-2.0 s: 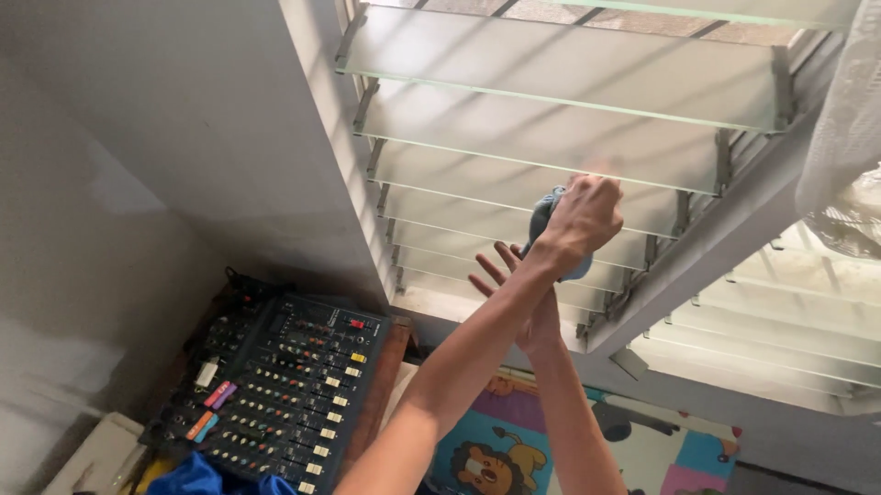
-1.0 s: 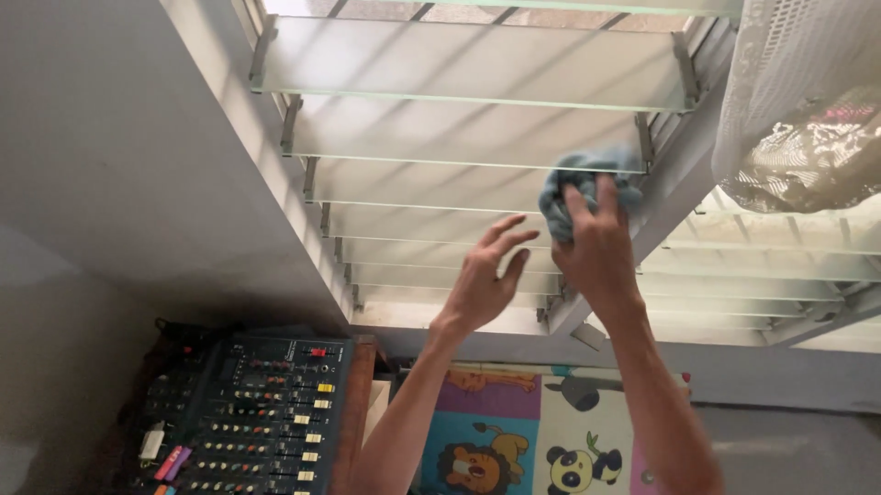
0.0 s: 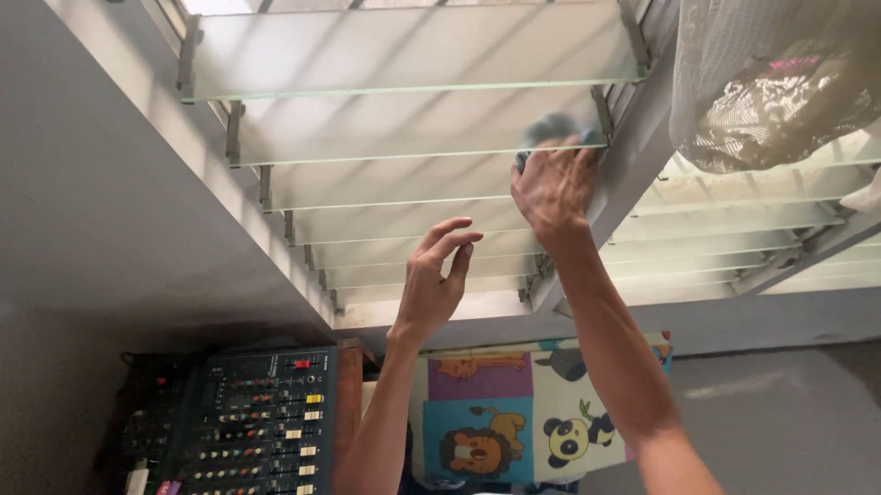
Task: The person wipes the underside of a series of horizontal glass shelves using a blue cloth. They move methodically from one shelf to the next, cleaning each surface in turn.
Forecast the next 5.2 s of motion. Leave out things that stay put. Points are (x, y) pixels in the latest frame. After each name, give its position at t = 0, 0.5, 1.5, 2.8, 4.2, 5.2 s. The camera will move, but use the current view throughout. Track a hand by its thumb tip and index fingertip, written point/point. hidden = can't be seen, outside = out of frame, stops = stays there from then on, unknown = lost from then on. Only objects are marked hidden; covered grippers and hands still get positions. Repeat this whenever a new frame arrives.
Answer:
blue cloth: (556, 140) (552, 147) (289, 167) (485, 135) (562, 132) (511, 145)
left hand: (467, 249)/(482, 236) (350, 217)/(338, 194) (283, 227)/(256, 199) (390, 222)/(364, 201) (372, 219)/(362, 201) (374, 226)/(360, 204)
right hand: (511, 166)/(550, 162) (515, 176)/(541, 148) (268, 206)/(264, 180) (459, 158)/(470, 121) (532, 157)/(541, 149) (460, 155)/(477, 148)

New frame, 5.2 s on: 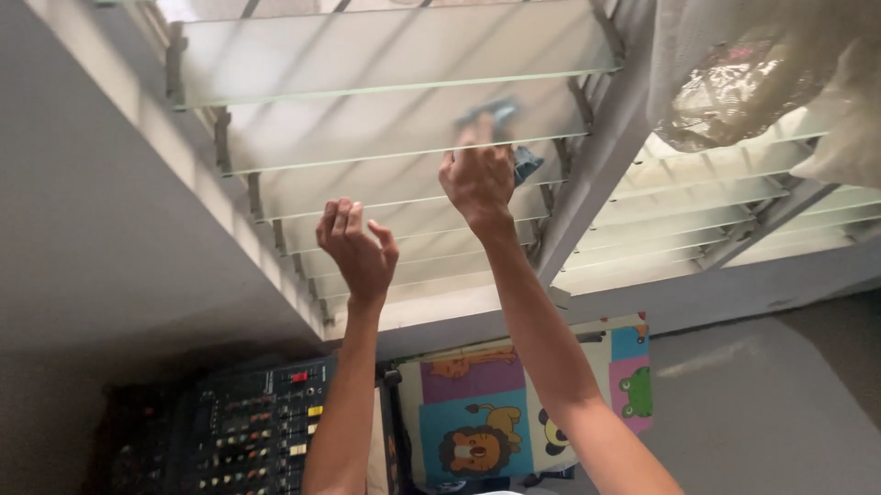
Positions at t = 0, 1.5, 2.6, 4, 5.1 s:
blue cloth: (498, 138) (508, 172) (382, 193) (542, 160) (534, 128)
left hand: (370, 226)/(357, 203) (302, 247)/(285, 213) stops
right hand: (450, 150)/(465, 143) (490, 197)/(476, 178) (356, 204)/(355, 212) (510, 191)/(526, 150) (531, 122)/(546, 80)

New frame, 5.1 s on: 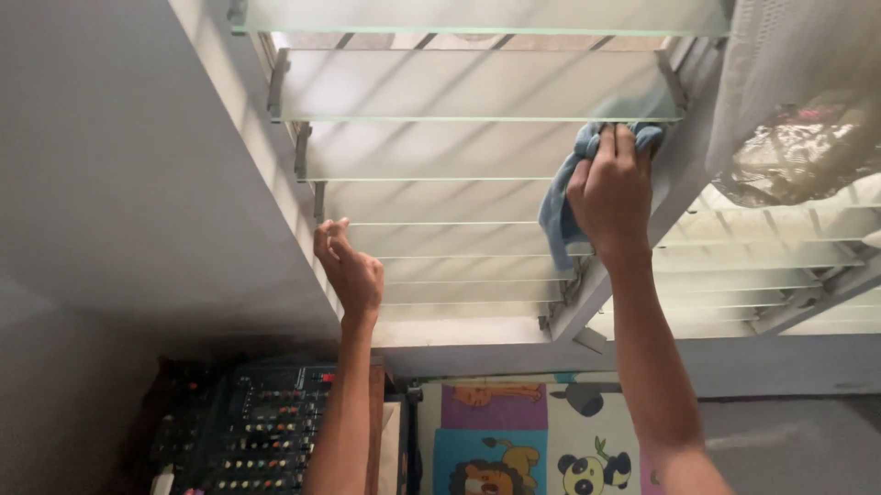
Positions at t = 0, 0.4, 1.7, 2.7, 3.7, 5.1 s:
blue cloth: (589, 168) (515, 171) (583, 171) (388, 181) (591, 176) (356, 180)
right hand: (588, 163)/(606, 124) (476, 122)/(492, 134) (573, 122)/(585, 139) (335, 160)/(345, 145) (582, 120)/(587, 143) (327, 129)/(326, 158)

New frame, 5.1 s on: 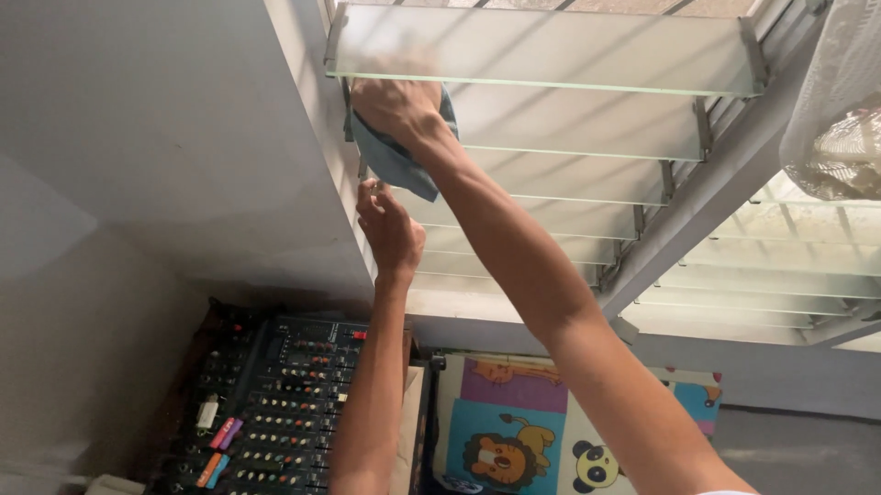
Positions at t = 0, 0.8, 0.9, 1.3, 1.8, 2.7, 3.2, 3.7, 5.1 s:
blue cloth: (399, 140) (539, 146) (558, 146) (631, 150) (510, 151) (474, 143) (649, 143) (551, 145) (414, 146)
left hand: (394, 215)/(385, 188) (384, 218)/(383, 184) (385, 221)/(383, 183) (388, 220)/(385, 183) (388, 221)/(387, 185) (387, 228)/(382, 183) (404, 182)/(385, 145) (406, 178)/(392, 144) (360, 170)/(364, 136)
right hand: (375, 85)/(372, 115) (525, 93)/(522, 120) (542, 89)/(535, 113) (626, 97)/(631, 130) (486, 82)/(493, 117) (437, 128)/(436, 113) (647, 95)/(646, 113) (512, 105)/(518, 103) (369, 126)/(355, 116)

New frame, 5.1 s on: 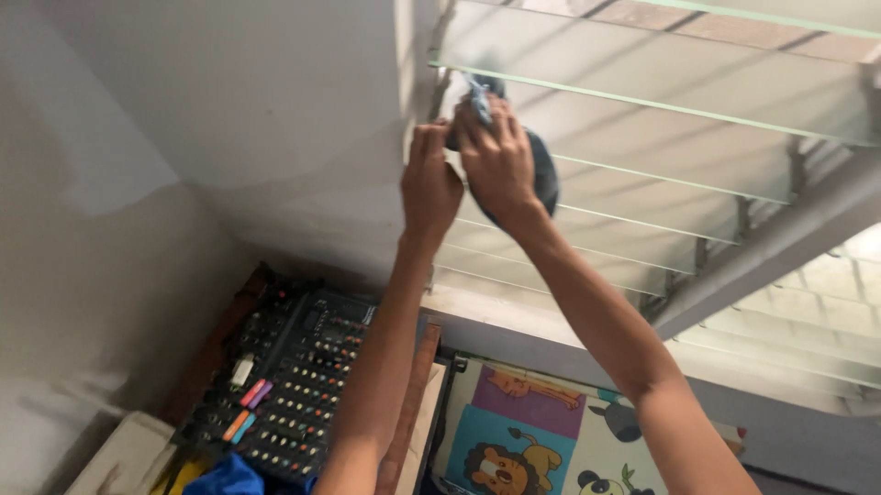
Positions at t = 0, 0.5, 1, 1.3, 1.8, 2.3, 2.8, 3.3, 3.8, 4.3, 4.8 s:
blue cloth: (502, 148) (569, 163) (678, 183) (746, 200) (683, 190) (588, 164) (701, 196) (633, 177) (650, 185) (759, 189) (577, 166)
left hand: (440, 164)/(452, 131) (430, 163)/(451, 134) (430, 160)/(452, 133) (497, 156)/(507, 115) (559, 147)/(545, 125) (552, 149)/(539, 133) (562, 150)/(541, 128) (550, 145)/(542, 127) (535, 143)/(534, 125) (539, 142)/(538, 125) (531, 145)/(533, 124)
right hand: (463, 123)/(452, 111) (526, 140)/(516, 130) (644, 167)/(636, 152) (723, 170)/(730, 143) (671, 140)/(666, 145) (549, 132)/(555, 112) (708, 134)/(715, 122) (605, 124)/(635, 102) (650, 193)/(632, 160) (691, 194)/(747, 150) (563, 161)/(560, 125)

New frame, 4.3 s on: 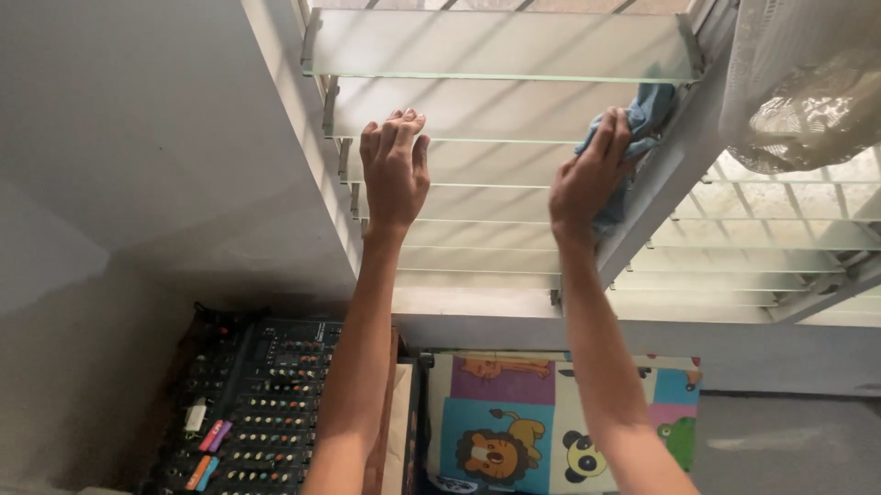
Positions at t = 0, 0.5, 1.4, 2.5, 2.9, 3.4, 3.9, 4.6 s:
blue cloth: (628, 142) (469, 150) (375, 93) (537, 98) (450, 107) (444, 110) (481, 123) (487, 126)
left hand: (429, 134)/(424, 119) (424, 138)/(420, 119) (395, 130)/(344, 99) (564, 98)/(559, 113) (498, 84)/(488, 81) (522, 81)/(484, 68) (554, 83)/(534, 50) (550, 81)/(535, 86)
right hand: (577, 157)/(609, 109) (458, 148)/(444, 115) (537, 161)/(525, 148) (622, 148)/(612, 126) (625, 151)/(613, 126) (621, 148)/(612, 127) (616, 150)/(608, 126) (624, 148)/(613, 127)

